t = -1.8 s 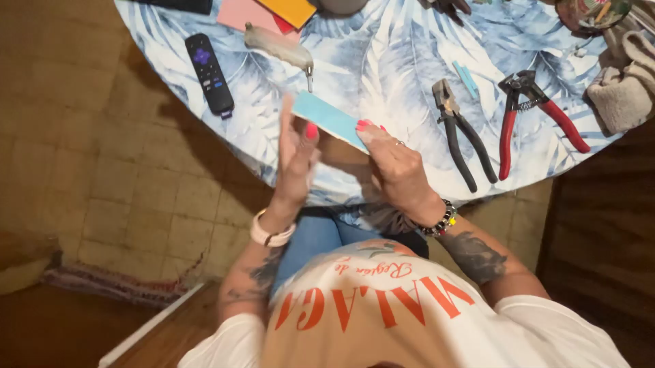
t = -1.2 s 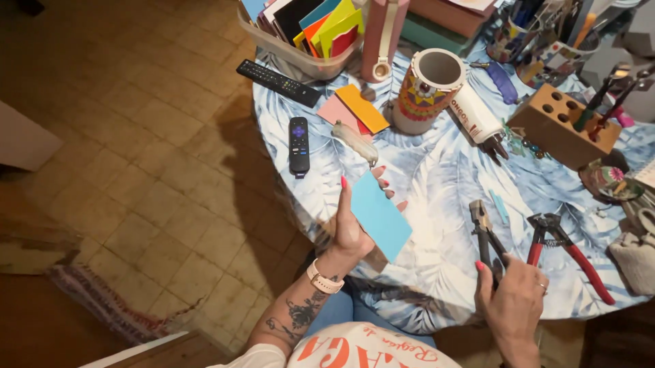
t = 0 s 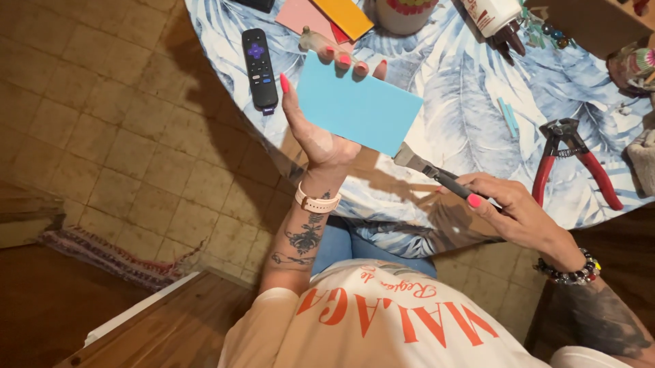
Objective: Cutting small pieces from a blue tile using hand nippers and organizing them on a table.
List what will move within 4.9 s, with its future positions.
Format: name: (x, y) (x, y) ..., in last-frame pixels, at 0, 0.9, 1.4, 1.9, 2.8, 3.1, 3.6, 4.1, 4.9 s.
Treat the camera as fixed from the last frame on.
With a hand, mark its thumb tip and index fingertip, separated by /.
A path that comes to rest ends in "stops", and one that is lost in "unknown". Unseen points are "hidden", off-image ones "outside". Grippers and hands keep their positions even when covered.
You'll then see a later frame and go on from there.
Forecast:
light blue rectangular tile: (358, 105) (375, 113) (372, 112) (373, 114) (374, 119) (376, 119) (378, 121) (379, 121) (400, 113)
black-handled pliers: (442, 177) (434, 178) (432, 177) (431, 178) (427, 178) (426, 177) (428, 178) (428, 178) (451, 174)
left hand: (284, 77)/(327, 63) (310, 84)/(347, 73) (307, 86)/(344, 74) (311, 86)/(345, 74) (313, 90)/(348, 85) (315, 90)/(352, 82) (311, 90)/(354, 85) (312, 91)/(356, 84) (345, 83)/(383, 68)
right hand: (471, 198)/(446, 197) (463, 196)/(451, 199) (460, 196)/(445, 199) (457, 196)/(443, 199) (451, 202)/(444, 193) (449, 200)/(444, 195) (453, 201)/(445, 197) (450, 201)/(445, 198) (463, 204)/(493, 207)

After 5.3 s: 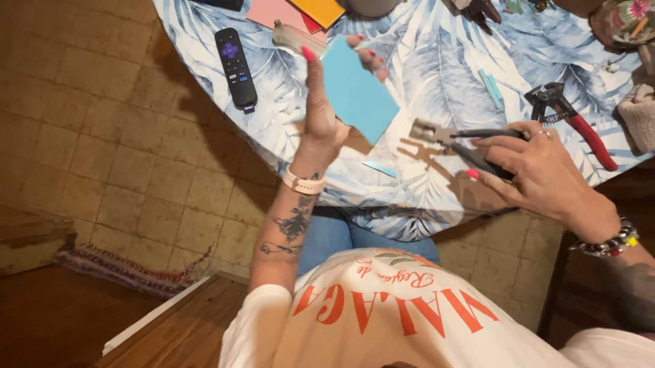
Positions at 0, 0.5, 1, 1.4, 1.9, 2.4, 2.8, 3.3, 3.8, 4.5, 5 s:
light blue rectangular tile: (357, 91) (379, 161) (374, 133) (330, 131) (300, 135) (302, 139) stops
black-handled pliers: (461, 142) (432, 76) (454, 73) (415, 98) (419, 136) (409, 141) (404, 141) stops
left hand: (304, 56)/(360, 46) (414, 85)/(440, 118) (325, 136)/(370, 90) (277, 117)/(317, 93) (247, 122)/(281, 112) (257, 125)/(291, 117) (267, 123)/(299, 117) stops
right hand: (476, 176)/(481, 164) (411, 147)/(444, 134) (423, 106)/(435, 132) (414, 129)/(402, 142) (437, 164)/(425, 161) (424, 166)/(420, 162) (422, 166)/(414, 161) (422, 166)/(418, 162) (419, 167)/(412, 162) (419, 168)/(408, 165) (418, 166)/(426, 167)

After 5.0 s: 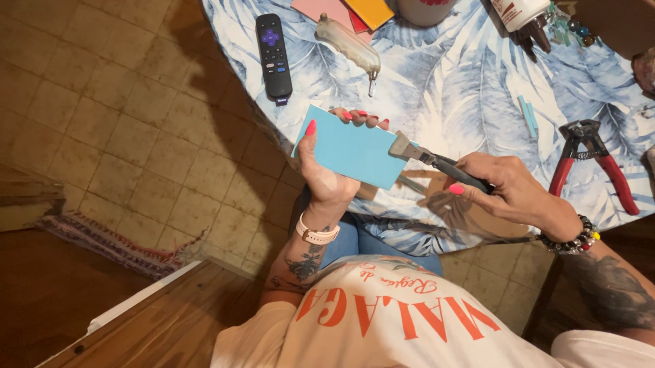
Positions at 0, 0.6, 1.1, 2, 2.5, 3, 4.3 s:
light blue rectangular tile: (350, 147) (350, 146) (360, 147) (363, 149) (362, 149) (367, 148) (385, 159)
black-handled pliers: (439, 163) (437, 163) (440, 169) (440, 171) (441, 176) (461, 185) (463, 181)
left hand: (313, 125)/(345, 123) (314, 125)/(344, 123) (337, 129)/(364, 124) (340, 133)/(366, 127) (340, 129)/(367, 127) (321, 118)/(376, 123) (349, 127)/(405, 137)
right hand: (455, 188)/(461, 189) (454, 186)/(475, 189) (471, 197)/(464, 194) (464, 194)/(460, 197) (456, 204)/(454, 182) (477, 213)/(480, 224) (481, 210)/(488, 218)

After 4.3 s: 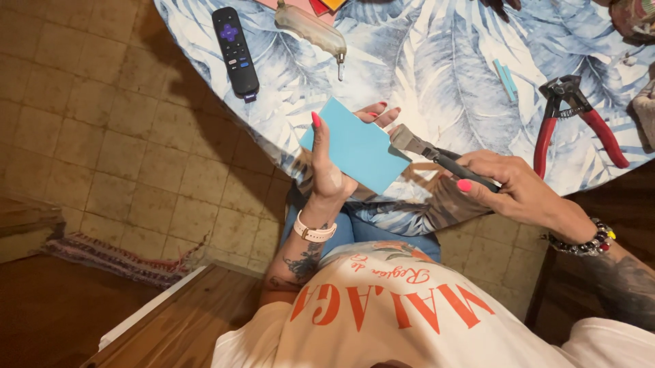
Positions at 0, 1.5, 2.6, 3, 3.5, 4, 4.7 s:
light blue rectangular tile: (355, 146) (365, 150) (369, 154) (371, 151) (385, 145) (370, 133) outside
black-handled pliers: (441, 157) (434, 165) (430, 171) (431, 167) (443, 169) (459, 144) (443, 125)
left hand: (313, 117)/(372, 120) (335, 117)/(391, 126) (347, 115)/(399, 129) (346, 110)/(401, 120) (374, 114)/(373, 118) (358, 104)/(355, 106) outside
right hand: (462, 184)/(471, 192) (450, 190)/(437, 188) (449, 200)/(438, 191) (447, 196)/(441, 187) (461, 200)/(458, 205) (470, 179)/(475, 172) (438, 153)/(449, 148)

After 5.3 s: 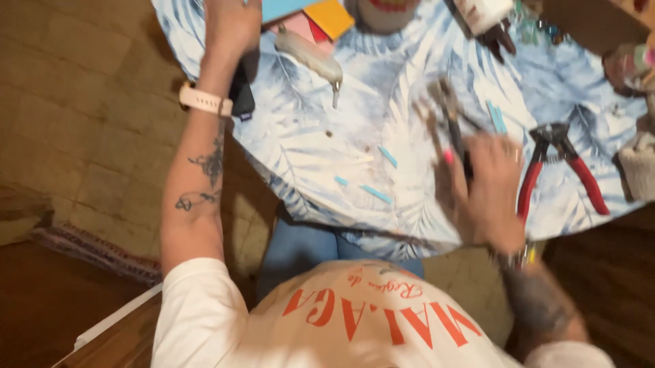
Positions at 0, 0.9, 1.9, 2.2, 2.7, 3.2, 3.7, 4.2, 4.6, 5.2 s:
black-handled pliers: (454, 123) (431, 77) stops
red-handled tile nippers: (558, 163) (554, 165) (537, 162) (523, 177) (519, 281) (517, 291) stops
thin blue tile strip: (388, 156) (391, 166) hidden hidden (468, 261) (481, 272) (484, 272) stops
left hand: (249, 16)/outside (375, 158)/(383, 159) (390, 177)/(397, 178) (402, 194)/(409, 189) (473, 267)/(473, 258) (493, 280)/(490, 271) (493, 279)/(493, 273) (492, 277)/(481, 287) (499, 285)/(484, 291) (496, 285)/(485, 293)
right hand: (452, 155)/(462, 146) (517, 166)/(535, 184) (526, 196)/(528, 196) (503, 208)/(515, 187) (540, 310)/(534, 290) (544, 325)/(535, 298) (542, 326)/(537, 301) (547, 331)/(539, 311) stops

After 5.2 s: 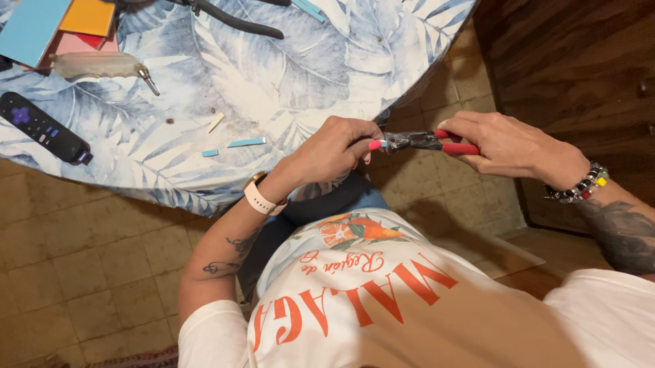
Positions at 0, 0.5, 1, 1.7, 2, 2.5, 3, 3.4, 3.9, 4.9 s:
red-handled tile nippers: (429, 141) (433, 143) (442, 146) (449, 138) (447, 138) (440, 135) (437, 137) (437, 137) (437, 137) (441, 141)
thin blue tile strip: (383, 144) (388, 144) (399, 146) (392, 127) (382, 124) (393, 132) (393, 132) (393, 131) (394, 134) (396, 135)
left hand: (378, 141)/(378, 154) (383, 142)/(381, 156) (396, 143)/(391, 157) (393, 132)/(396, 131) (387, 126)/(380, 122) (388, 129)/(386, 128) (387, 130)/(385, 129) (387, 128)/(383, 128) (388, 131)/(386, 130) (390, 133)/(388, 132)
right hand: (462, 153)/(446, 140) (464, 156)/(448, 142) (480, 159)/(462, 146) (461, 159)/(456, 143) (458, 159)/(454, 141) (460, 152)/(454, 146) (462, 156)/(448, 142) (464, 155)/(447, 141) (466, 156)/(448, 142) (462, 148)/(463, 151)

